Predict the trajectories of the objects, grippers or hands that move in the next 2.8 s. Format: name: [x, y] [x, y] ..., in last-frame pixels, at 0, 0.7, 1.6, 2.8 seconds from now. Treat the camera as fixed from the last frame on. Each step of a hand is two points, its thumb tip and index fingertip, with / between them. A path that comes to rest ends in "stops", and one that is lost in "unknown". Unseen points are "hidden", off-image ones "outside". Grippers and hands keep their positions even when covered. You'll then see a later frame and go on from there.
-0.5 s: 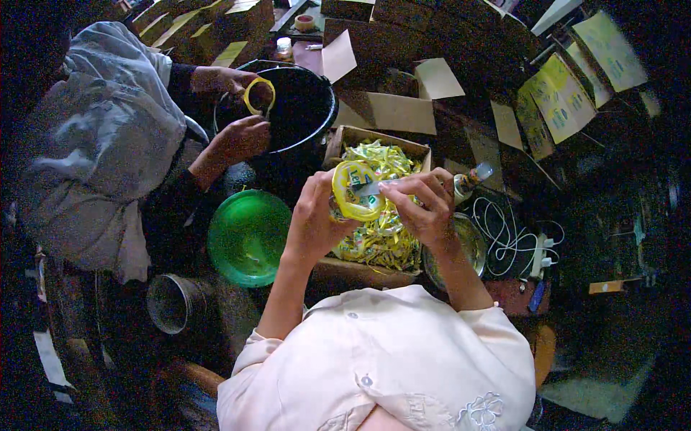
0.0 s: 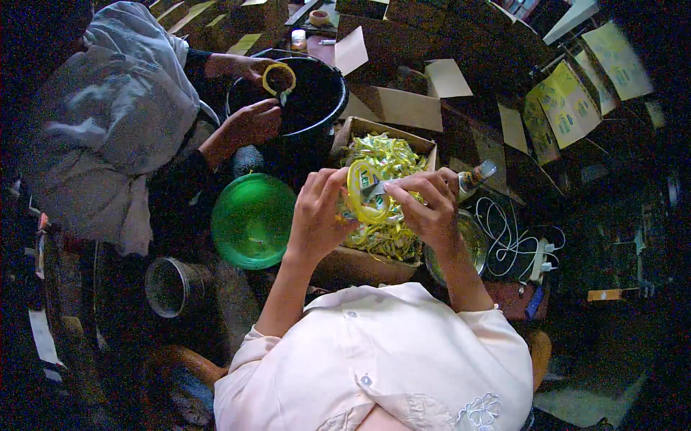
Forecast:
yellow-rimmed plastic cup with printed foil lid: [364, 193] [378, 201] [427, 218] [422, 194]
small metal knife: [379, 187] [397, 194] [440, 206] [444, 185]
left hand: [356, 214]/[349, 171] [371, 219]/[368, 176] [429, 240]/[426, 204] [428, 217]/[422, 174]
right hand: [402, 197]/[388, 189] [415, 211]/[406, 199] [447, 212]/[453, 204] [449, 187]/[455, 169]

